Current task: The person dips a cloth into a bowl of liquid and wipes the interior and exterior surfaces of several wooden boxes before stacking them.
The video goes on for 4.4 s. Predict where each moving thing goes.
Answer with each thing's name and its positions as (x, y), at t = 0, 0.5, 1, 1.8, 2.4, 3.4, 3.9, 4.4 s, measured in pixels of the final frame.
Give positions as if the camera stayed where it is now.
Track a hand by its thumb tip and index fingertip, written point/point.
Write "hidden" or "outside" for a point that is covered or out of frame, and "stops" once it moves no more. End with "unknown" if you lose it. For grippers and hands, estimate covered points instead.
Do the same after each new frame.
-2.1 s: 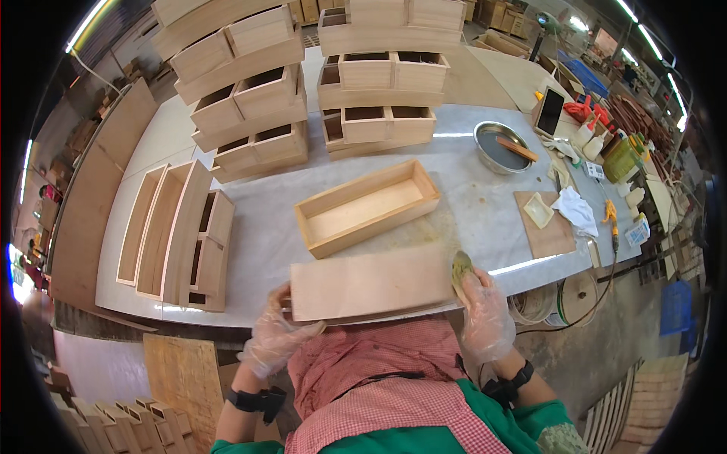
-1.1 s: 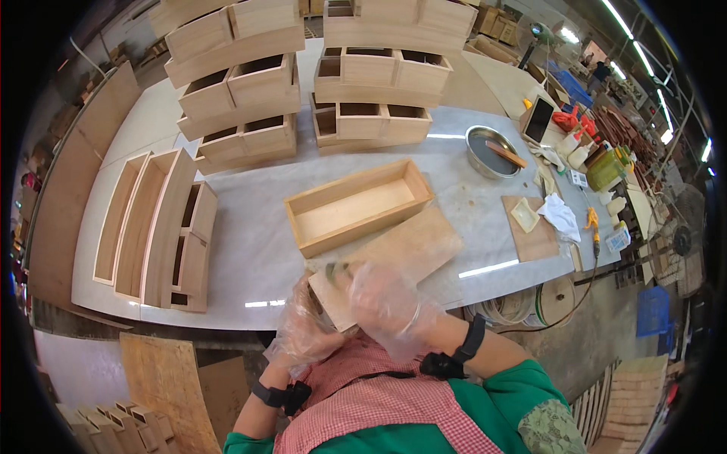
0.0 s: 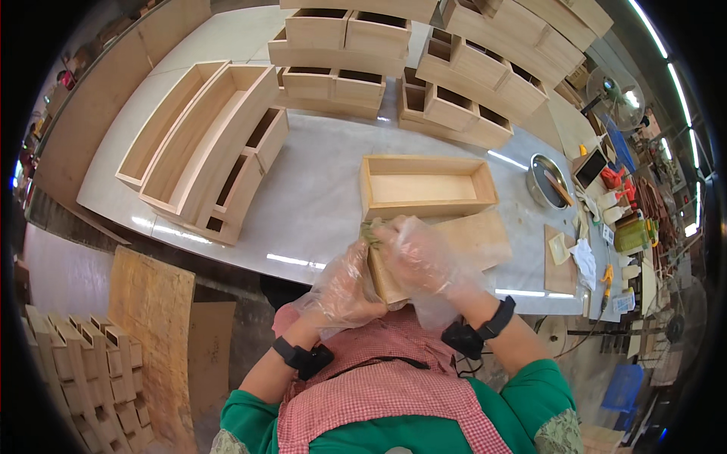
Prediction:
rectangular wooden box: (437, 252) (440, 255) (439, 254) (440, 254) (445, 248) (442, 250) (384, 281) (154, 359)
small greenish cloth: (371, 232) (437, 264) (399, 280) (475, 256) (369, 275) (508, 218) (475, 224) (380, 273)
left hand: (393, 300)/(380, 244) (401, 299)/(387, 248) (390, 301)/(375, 235) (390, 304)/(380, 239) (397, 298)/(380, 244) (402, 304)/(379, 237) (320, 327)/(302, 277) (184, 356)/(153, 329)
right hand: (391, 257)/(375, 238) (444, 290)/(437, 275) (432, 304)/(421, 283) (476, 273)/(479, 263) (410, 296)/(404, 285) (506, 226)/(503, 207) (478, 230)/(475, 213) (375, 268)/(370, 262)

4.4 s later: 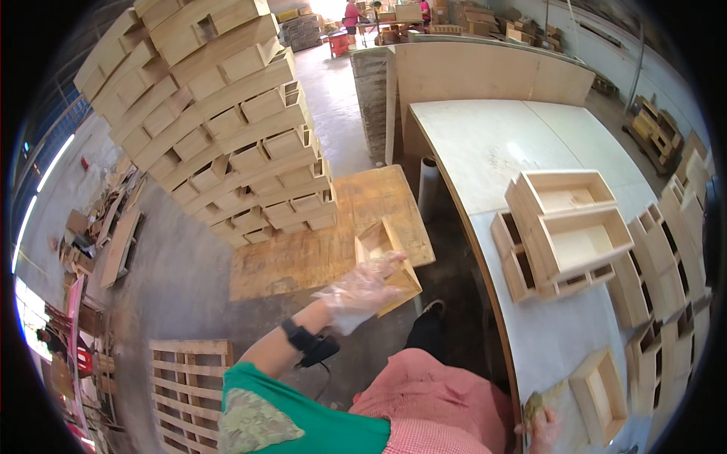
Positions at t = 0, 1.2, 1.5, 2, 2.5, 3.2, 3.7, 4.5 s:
rectangular wooden box: (386, 266) (355, 186) stops
rectangular wooden box: (599, 397) (599, 397) (599, 397) (596, 389) (582, 424) (571, 415) stops
small greenish cloth: (533, 409) (532, 449) outside outside hidden hidden (585, 423) (608, 436)
left hand: (397, 292)/(403, 252) (436, 253)/(432, 234) (509, 336)/(523, 318) (560, 368)/(576, 359) (569, 385)/(558, 384) (533, 411)/(551, 382) (541, 416)/(563, 389) (546, 422)/(565, 392)
right hand: (538, 403)/(536, 397) (532, 375)/(532, 379) outside outside unknown

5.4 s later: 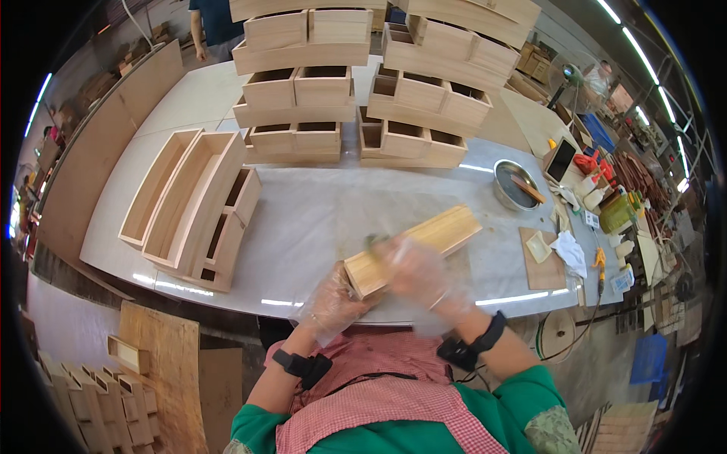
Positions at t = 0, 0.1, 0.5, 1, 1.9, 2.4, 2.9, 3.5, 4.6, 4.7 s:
rectangular wooden box: (412, 251) (410, 249) (411, 250) (416, 249) (420, 247) (417, 253) (439, 251) (411, 229) (393, 215) (390, 218)
small greenish cloth: (375, 244) (352, 280) (342, 280) (416, 247) (454, 198) (458, 229) (349, 277) (438, 190) (419, 150) (422, 150)
left hand: (382, 298)/(367, 269) (381, 302)/(368, 271) (375, 301)/(365, 271) (383, 299)/(364, 263) (378, 300)/(364, 263) (379, 303)/(363, 263) (371, 298)/(363, 264) (392, 239)/(361, 171) (386, 238)/(363, 186) (386, 237)/(362, 185)
right hand: (391, 256)/(387, 248) (372, 291)/(367, 282) (363, 294)/(359, 283) (436, 258)/(433, 245) (457, 203)/(459, 202) (461, 241)/(459, 236) (368, 296)/(359, 274) (449, 212)/(444, 206) (402, 177)/(411, 176) (393, 201)/(400, 194)

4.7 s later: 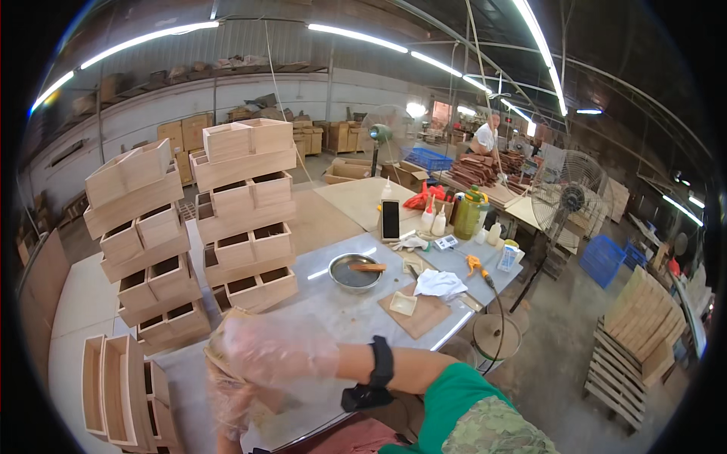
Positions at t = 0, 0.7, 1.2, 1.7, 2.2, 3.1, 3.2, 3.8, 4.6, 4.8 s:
rectangular wooden box: (245, 363) (248, 358) (254, 367) (260, 354) (258, 355) (251, 356) (243, 350) (262, 382) (272, 386) (277, 380)
small greenish cloth: (239, 307) (250, 301) (237, 330) (250, 296) (265, 307) (230, 374) (224, 388) (272, 336) (307, 347) (312, 340)
left hand: (259, 375)/(225, 346) (265, 383)/(231, 344) (271, 381)/(241, 349) (269, 380)/(239, 350) (268, 379)/(235, 344) (270, 392)/(244, 358) (263, 382)/(231, 346) (287, 371)/(259, 355) (249, 426)/(224, 401) (278, 427)/(253, 406)
right hand: (241, 351)/(243, 344) (258, 329)/(259, 325) (250, 337)/(241, 335) (267, 299)/(261, 296) (286, 327)/(277, 318) (252, 390)/(245, 384) (250, 398)/(242, 390) (291, 349)/(280, 336) (314, 354)/(311, 351) (315, 345)/(314, 342)

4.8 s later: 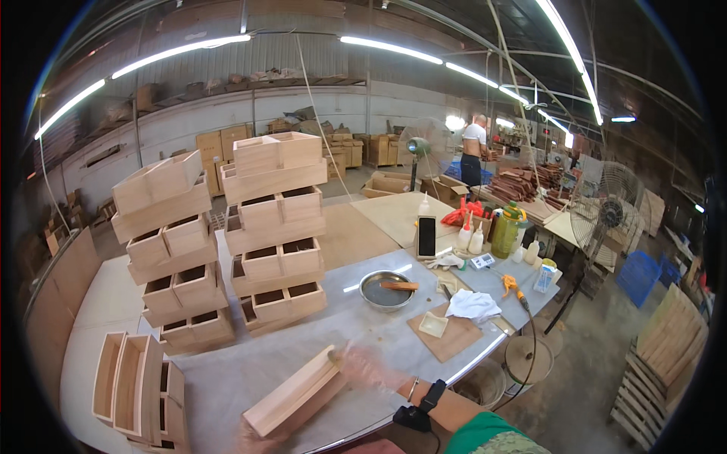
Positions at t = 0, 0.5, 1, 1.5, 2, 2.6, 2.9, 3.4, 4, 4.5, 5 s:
rectangular wooden box: (295, 393) (302, 397) (312, 388) (314, 391) (312, 394) (315, 388) (310, 391) (313, 390) stops
small greenish cloth: (335, 356) (326, 347) (290, 409) (318, 357) (342, 344) (370, 331) (338, 351) (309, 388) (302, 375) (274, 425) (293, 429)
left hand: (288, 439)/(268, 415) (307, 430)/(285, 413) (308, 431)/(282, 416) (310, 432)/(283, 417) (309, 432)/(282, 420) (308, 433)/(283, 416) (310, 431)/(282, 420) (310, 432)/(286, 417) (308, 430)/(288, 420) (308, 432)/(287, 418) (312, 434)/(283, 416)
right hand: (338, 362)/(337, 358) (319, 372)/(317, 364) (312, 400)/(303, 396) (322, 368)/(323, 362) (355, 343)/(350, 340) (373, 336)/(370, 330) (349, 356)/(349, 353) (315, 395)/(310, 387) (308, 392)/(300, 388) (299, 420)/(283, 417) (310, 424)/(300, 422)

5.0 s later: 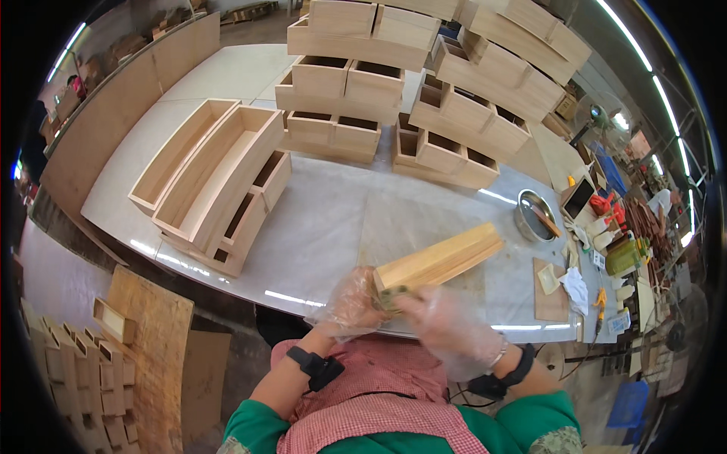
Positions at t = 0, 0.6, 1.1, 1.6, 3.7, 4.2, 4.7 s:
small greenish cloth: (391, 299) (475, 249) (453, 260) (393, 268) (366, 215) (361, 215) (377, 218)
right hand: (413, 304)/(403, 295) (467, 270)/(463, 251) (465, 269)/(466, 258) (418, 291)/(414, 280) (380, 230)/(368, 212) (370, 235)/(363, 219) (379, 239)/(378, 233)

